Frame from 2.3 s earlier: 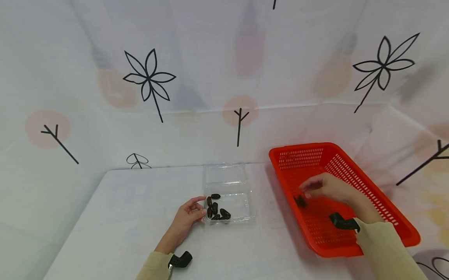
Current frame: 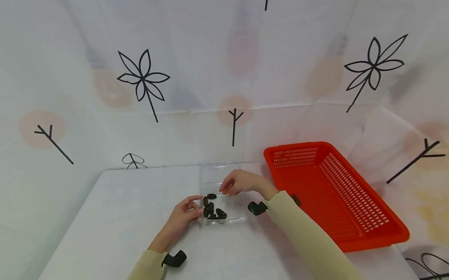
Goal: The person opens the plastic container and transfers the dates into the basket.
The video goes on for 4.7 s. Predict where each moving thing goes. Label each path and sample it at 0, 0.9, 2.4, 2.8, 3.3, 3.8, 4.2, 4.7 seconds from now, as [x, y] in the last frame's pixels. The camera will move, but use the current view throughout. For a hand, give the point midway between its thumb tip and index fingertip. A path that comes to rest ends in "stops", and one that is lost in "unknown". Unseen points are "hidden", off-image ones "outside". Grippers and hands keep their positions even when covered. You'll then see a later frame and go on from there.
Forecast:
dark brown date: [221, 213] [221, 213] [222, 209] [220, 206] [235, 196] [260, 184] [280, 180] [293, 186]
right hand: [229, 194] [221, 212] [224, 206] [229, 204] [244, 196] [269, 185] [290, 183] [303, 187]

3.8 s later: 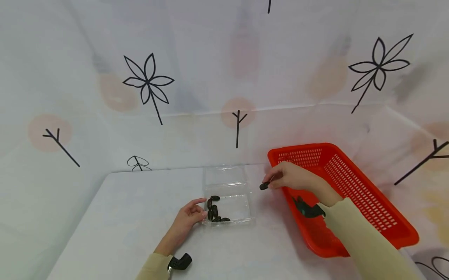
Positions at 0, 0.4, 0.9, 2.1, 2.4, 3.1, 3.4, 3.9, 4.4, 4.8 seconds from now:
dark brown date: [265, 186] [284, 182] [298, 187] [293, 195] stops
right hand: [273, 187] [295, 184] [308, 189] [310, 185] [309, 183] [295, 176] [281, 175] [256, 176] [237, 183] [229, 188]

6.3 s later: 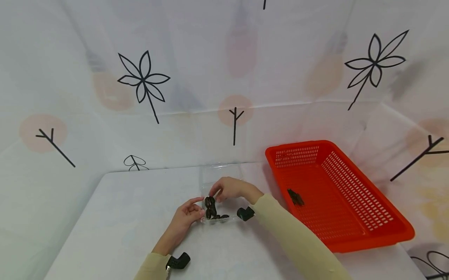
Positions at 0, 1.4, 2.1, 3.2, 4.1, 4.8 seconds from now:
dark brown date: [212, 199] [214, 202] [213, 196] [250, 183] [296, 191] [300, 201]
right hand: [220, 201] [221, 202] [220, 198] [258, 184] [305, 192] [308, 200]

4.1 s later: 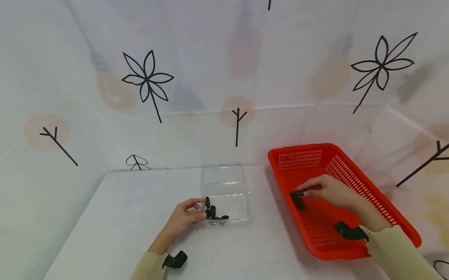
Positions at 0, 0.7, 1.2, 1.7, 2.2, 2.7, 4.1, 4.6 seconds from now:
dark brown date: [299, 194] [303, 204] [302, 215] stops
right hand: [308, 195] [310, 204] [309, 201] [287, 189] [252, 196] [234, 198] [232, 219] [230, 216]

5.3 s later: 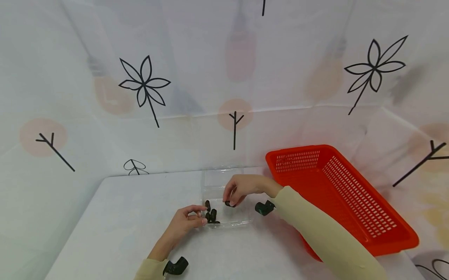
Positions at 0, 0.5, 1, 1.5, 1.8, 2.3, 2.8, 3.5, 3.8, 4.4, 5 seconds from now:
dark brown date: [229, 204] [249, 191] [277, 188] [297, 195] [305, 204] [307, 214] [308, 222] stops
right hand: [233, 204] [253, 191] [283, 188] [304, 195] [311, 203] [313, 212] [313, 211] [296, 187] [281, 185] [250, 191] [230, 199]

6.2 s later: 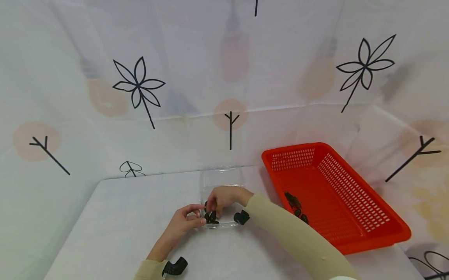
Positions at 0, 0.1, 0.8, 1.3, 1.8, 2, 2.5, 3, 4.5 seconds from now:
dark brown date: [213, 215] [212, 215] [213, 217] [214, 210] [226, 197] [234, 192] [270, 181] [294, 187] [308, 213]
right hand: [220, 216] [220, 216] [221, 218] [221, 210] [231, 198] [241, 193] [276, 182] [300, 187] [307, 196]

